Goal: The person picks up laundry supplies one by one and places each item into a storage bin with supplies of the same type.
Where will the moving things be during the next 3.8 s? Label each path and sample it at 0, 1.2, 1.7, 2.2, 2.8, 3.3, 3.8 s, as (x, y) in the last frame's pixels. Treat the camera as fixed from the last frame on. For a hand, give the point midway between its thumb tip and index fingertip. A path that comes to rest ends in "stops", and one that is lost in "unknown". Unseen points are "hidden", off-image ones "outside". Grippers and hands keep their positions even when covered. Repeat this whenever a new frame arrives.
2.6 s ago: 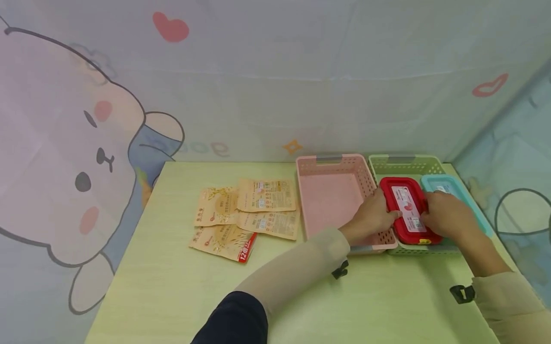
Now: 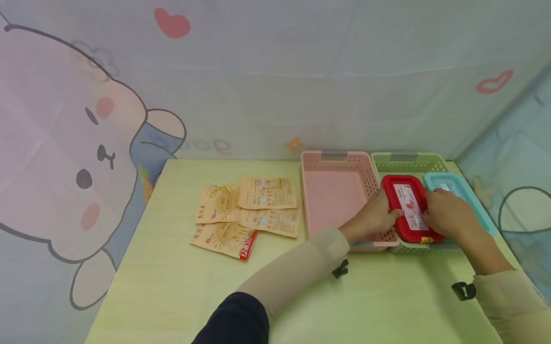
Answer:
left hand: (391, 197) (385, 197) (366, 182) (345, 177) (324, 174) (295, 167) (269, 169)
right hand: (416, 212) (408, 201) (395, 187) (382, 184) (369, 183) (355, 181) (337, 181)

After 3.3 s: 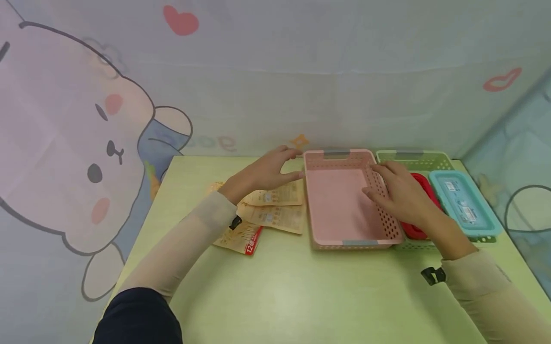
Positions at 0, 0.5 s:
left hand: (300, 164) (274, 166)
right hand: (360, 178) (342, 178)

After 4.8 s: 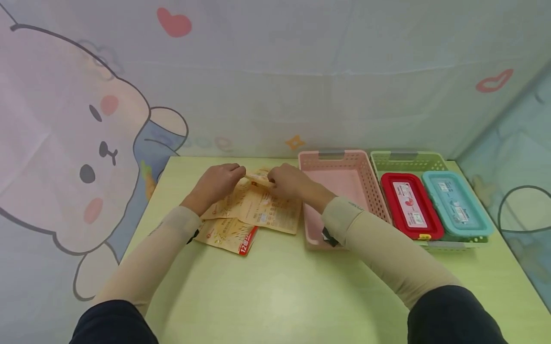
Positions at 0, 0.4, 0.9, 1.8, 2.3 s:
yellow pouch with red stripe: (261, 179) (262, 173) (266, 171) (269, 165) (275, 162)
left hand: (242, 177) (245, 168) (247, 165) (251, 150) (256, 145)
right hand: (275, 184) (280, 177) (284, 170) (287, 153) (296, 149)

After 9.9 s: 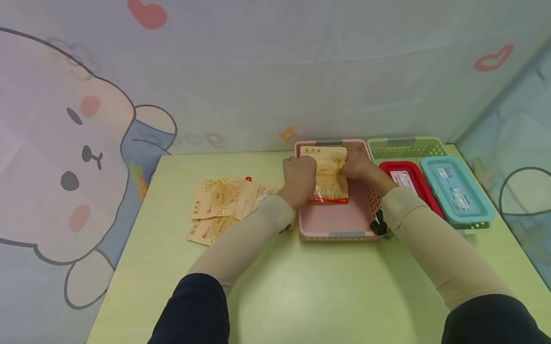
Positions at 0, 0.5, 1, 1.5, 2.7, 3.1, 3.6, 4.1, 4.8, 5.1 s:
left hand: (304, 176) (304, 176) (306, 174) (307, 169) (306, 169) (298, 167) (289, 162) (275, 164) (258, 175) (252, 178)
right hand: (335, 171) (331, 170) (332, 169) (332, 168) (322, 159) (319, 166) (314, 163) (308, 167) (288, 170) (282, 172)

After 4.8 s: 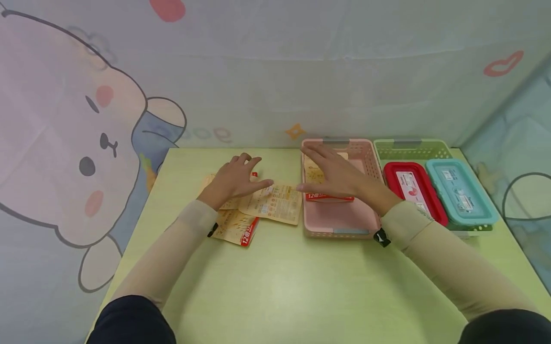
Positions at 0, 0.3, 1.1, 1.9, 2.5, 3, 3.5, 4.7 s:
yellow pouch with red stripe: (270, 203) (270, 203) (270, 203) (270, 203) (268, 198) (264, 193) (268, 192) (259, 180)
left hand: (265, 170) (259, 174) (253, 182) (250, 188) (249, 191) (248, 196) (254, 188) (258, 179)
right hand: (296, 166) (289, 167) (272, 168) (268, 176) (264, 177) (266, 177) (266, 175) (267, 164)

